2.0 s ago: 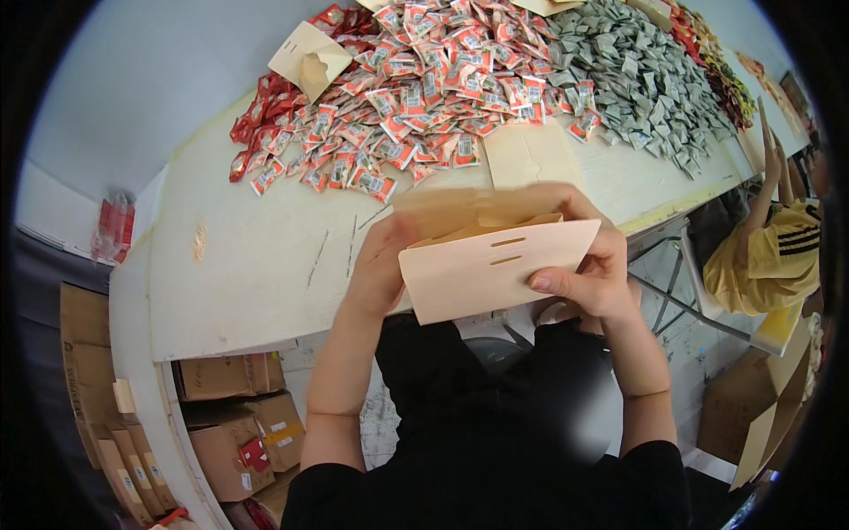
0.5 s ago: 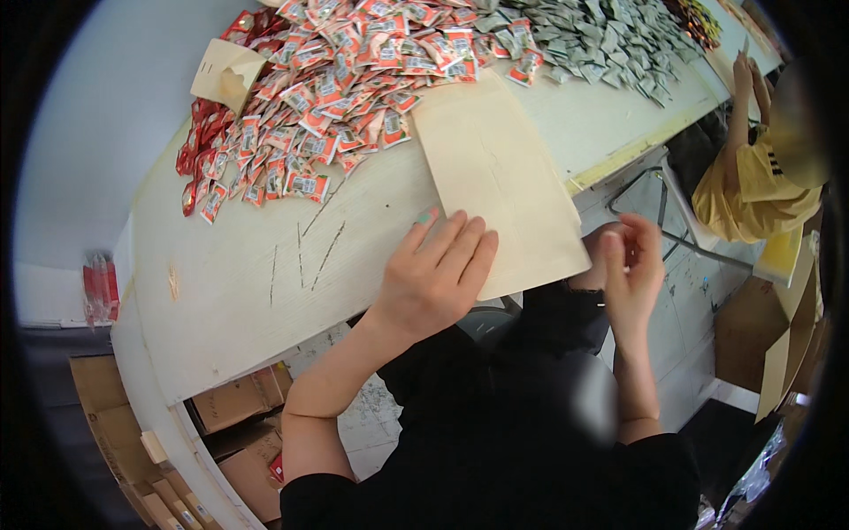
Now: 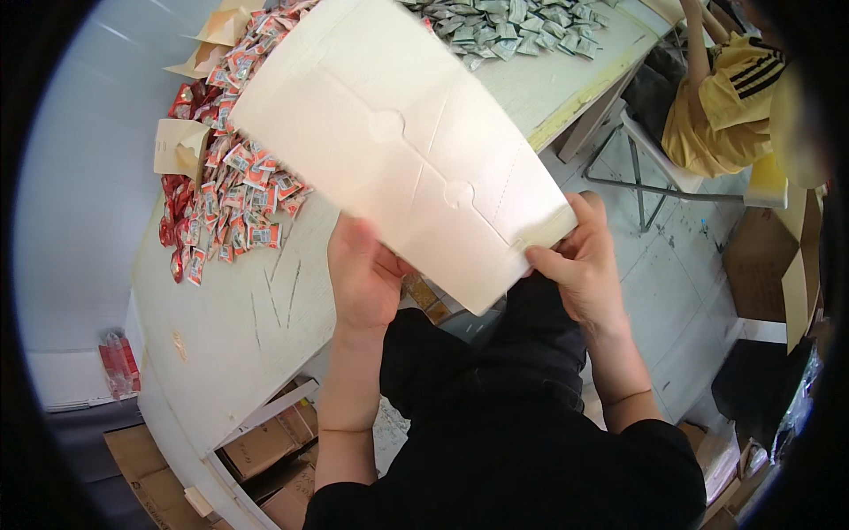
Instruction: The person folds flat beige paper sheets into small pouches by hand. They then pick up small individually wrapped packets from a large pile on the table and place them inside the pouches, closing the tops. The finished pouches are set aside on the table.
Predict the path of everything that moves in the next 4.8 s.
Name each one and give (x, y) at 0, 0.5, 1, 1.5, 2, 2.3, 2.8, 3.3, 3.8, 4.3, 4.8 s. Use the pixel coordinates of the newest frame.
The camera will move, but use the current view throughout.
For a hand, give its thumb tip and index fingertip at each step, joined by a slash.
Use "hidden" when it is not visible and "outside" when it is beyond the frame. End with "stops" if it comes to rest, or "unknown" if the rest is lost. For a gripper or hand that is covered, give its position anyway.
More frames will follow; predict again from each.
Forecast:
beige slotted paper sheet pouch: (405, 148) (352, 159) (355, 178) (348, 161) (347, 162) (339, 169) (346, 158) (432, 291) (348, 183) (345, 203) (354, 193)
left hand: (374, 216)/(379, 192) (380, 235)/(376, 220) (388, 248)/(386, 235) (370, 229)/(366, 207) (379, 233)/(371, 215) (368, 239)/(360, 220) (353, 214)/(349, 195) (379, 293)/(396, 265) (391, 231)/(380, 212) (403, 249)/(387, 231) (403, 240)/(394, 227)
right hand: (532, 248)/(535, 204) (499, 234)/(490, 202) (487, 225)/(482, 201) (484, 229)/(479, 214) (488, 220)/(486, 182) (479, 217)/(476, 192) (491, 244)/(487, 237) (537, 215)/(520, 202) (501, 230)/(486, 202) (502, 226)/(495, 216) (503, 231)/(497, 175)

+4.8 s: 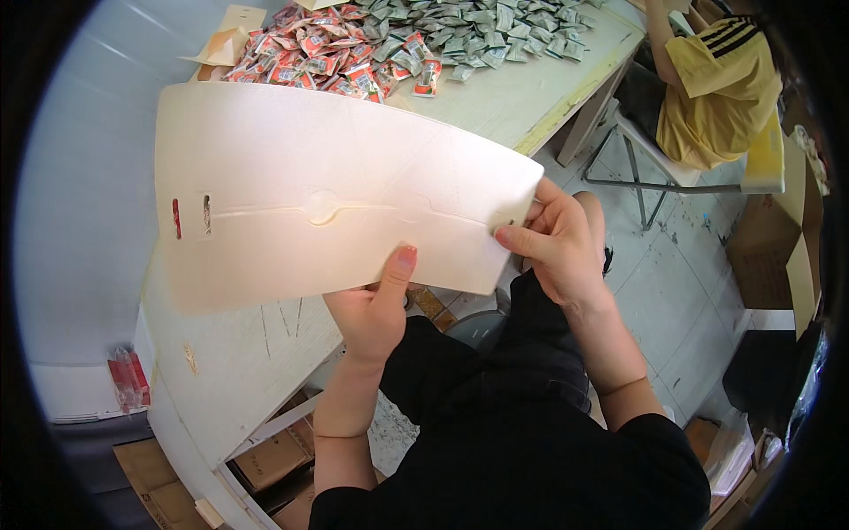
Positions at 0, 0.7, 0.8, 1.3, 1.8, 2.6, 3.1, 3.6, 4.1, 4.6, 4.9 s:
beige slotted paper sheet pouch: (356, 201) (372, 197) (342, 194) (392, 222) (418, 219) (439, 252) (436, 248) (409, 194) (396, 161) (396, 185) (406, 192)
left hand: (403, 243)/(394, 232) (409, 241)/(405, 232) (393, 232)/(387, 221) (455, 285)/(437, 229) (450, 300)/(432, 277) (465, 354)/(463, 283) (446, 279)/(461, 240) (433, 258)/(428, 242) (416, 227)/(391, 199) (388, 234)/(397, 220) (401, 274)/(398, 243)
right hand: (499, 231)/(491, 179) (506, 232)/(507, 221) (521, 243)/(522, 226) (450, 259)/(443, 197) (470, 220)/(469, 183) (487, 244)/(461, 210) (481, 235)/(453, 195) (461, 195)/(444, 122) (450, 171)/(431, 95) (472, 206)/(425, 190) (457, 206)/(443, 198)

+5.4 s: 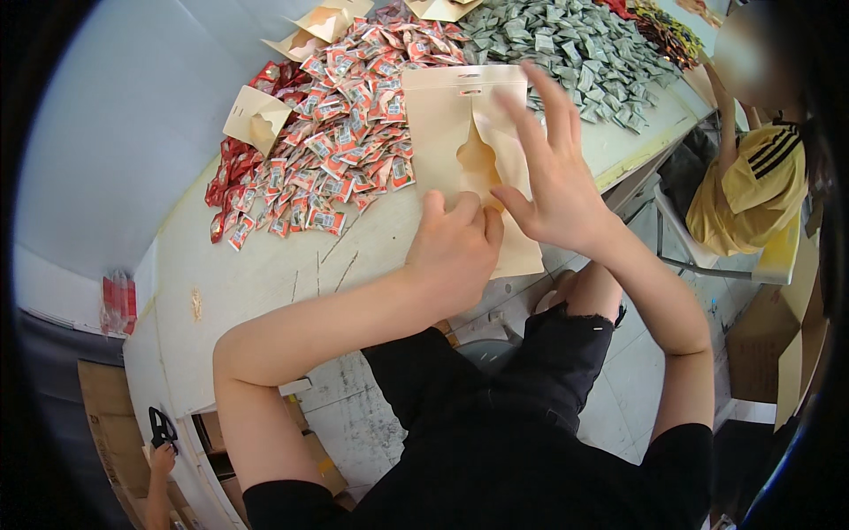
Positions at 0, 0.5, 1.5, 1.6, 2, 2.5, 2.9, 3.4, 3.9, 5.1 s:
beige slotted paper sheet pouch: (474, 170) (467, 155) (476, 197) (475, 196) (455, 169) (467, 159) (460, 144) (473, 133) (436, 134) (442, 210)
left hand: (467, 261)/(484, 215) (486, 221)/(486, 186) (437, 228)/(493, 217) (427, 231)/(481, 216) (458, 221)/(469, 190) (489, 221)/(485, 208) (473, 214)/(469, 198) (488, 216)/(493, 187) (373, 142)/(397, 114) (369, 160)/(393, 145)
right hand: (508, 180)/(500, 99) (470, 114)/(507, 90) (515, 144)/(489, 133) (512, 153)/(487, 133) (485, 162)/(523, 83) (494, 127)/(527, 58) (508, 139)/(527, 79) (462, 134)/(458, 124) (419, 163)/(415, 150) (488, 252)/(485, 237)

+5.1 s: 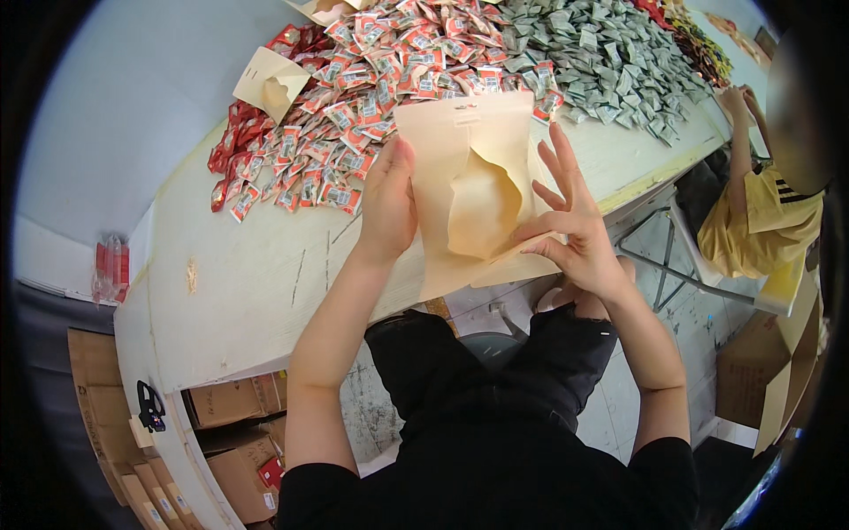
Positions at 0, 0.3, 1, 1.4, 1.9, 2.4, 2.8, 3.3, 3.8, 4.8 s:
beige slotted paper sheet pouch: (478, 201) (482, 227) (500, 249) (503, 276) (479, 252) (489, 246) (482, 270) (415, 248) (329, 247) (352, 281)
left hand: (400, 137)/(427, 124) (416, 181)/(423, 154) (498, 303)/(460, 208) (481, 304)/(412, 210) (470, 311)/(429, 221) (442, 219)/(452, 216) (434, 241)/(445, 242) (312, 247)/(389, 198) (320, 270)/(296, 238) (341, 289)/(315, 265)
right hand: (523, 252)/(521, 236) (540, 279)/(531, 258) (577, 309)/(558, 275) (562, 277)/(614, 112) (549, 319)/(549, 167) (530, 229)/(523, 221) (526, 259)/(515, 241) (470, 264)/(432, 215) (296, 65)/(290, 60) outside

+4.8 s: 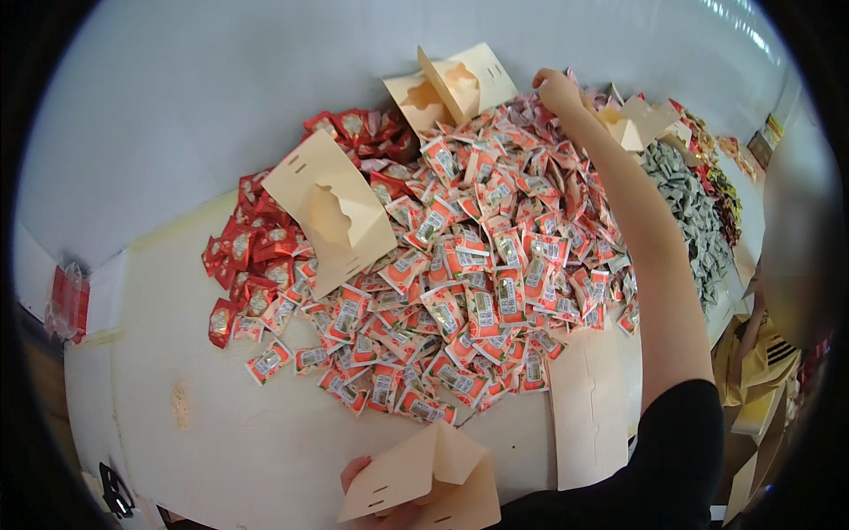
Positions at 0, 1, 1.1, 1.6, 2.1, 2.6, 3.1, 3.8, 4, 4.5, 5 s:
beige slotted paper sheet pouch: (424, 484) (395, 480) (392, 480) (395, 456) (509, 459) (575, 384) (601, 376) (602, 359) (622, 364) (612, 367) (602, 367)
handful of assorted wrapped packets: (545, 95) (548, 137) (553, 120) (674, 239) (672, 243) (665, 257) (653, 256) (704, 324) (647, 387) (641, 395) (620, 388)
left hand: (414, 493)/(370, 456) (377, 489)/(357, 453) (372, 491)/(356, 455) (410, 500)/(374, 438) (528, 499)/(501, 432) (586, 427)/(574, 376) (617, 415)/(600, 372) (622, 388)/(601, 358) (629, 392)/(611, 353) (612, 393)/(607, 346) (606, 396)/(587, 354)
right hand: (543, 90)/(538, 84) (529, 130)/(536, 123) (543, 113)/(545, 111) (678, 226)/(674, 228) (671, 244)/(674, 238) (663, 252)/(662, 250) (653, 260)/(654, 255) (700, 320)/(696, 316) (652, 387)/(642, 385) (644, 392)/(635, 377) (636, 393)/(632, 386)

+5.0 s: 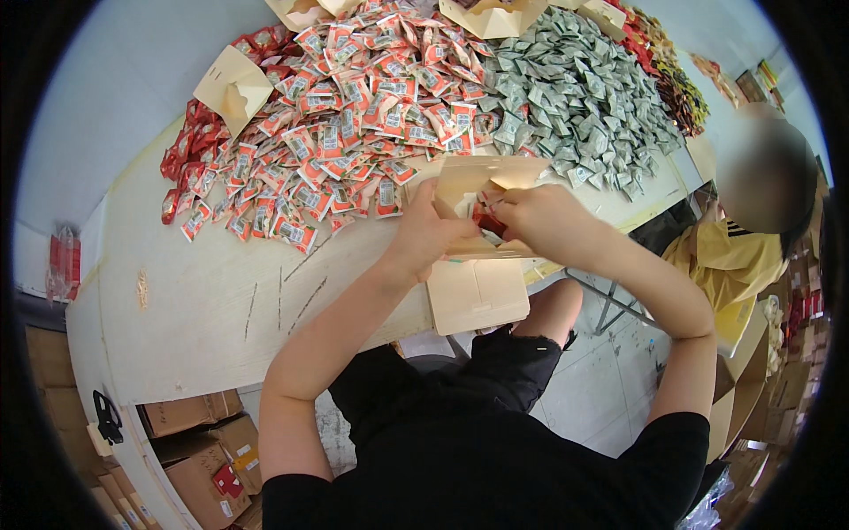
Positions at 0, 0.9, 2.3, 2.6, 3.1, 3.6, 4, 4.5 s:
beige slotted paper sheet pouch: (488, 209) (471, 197) (688, 172) (675, 149) stops
beige folded paper pouch: outside outside outside outside (236, 306) (245, 311) (249, 315) (230, 288)
handful of assorted wrapped packets: (488, 217) (474, 197) (689, 179) hidden hidden hidden hidden hidden
bunch of red wrapped packets: hidden hidden hidden hidden (270, 48) (260, 46) (261, 82) (450, 12)
left hand: (474, 227)/(455, 186) (447, 201)/(439, 168) outside outside (273, 323)/(254, 323) (302, 378)/(250, 321) (303, 383)/(254, 321) (289, 357)/(252, 303)
right hand: (511, 225)/(505, 218) (537, 155)/(555, 109) (723, 180)/(735, 172) (516, 8)/outside (278, 67)/(280, 58) (266, 59)/(270, 53) (266, 96)/(269, 72) outside

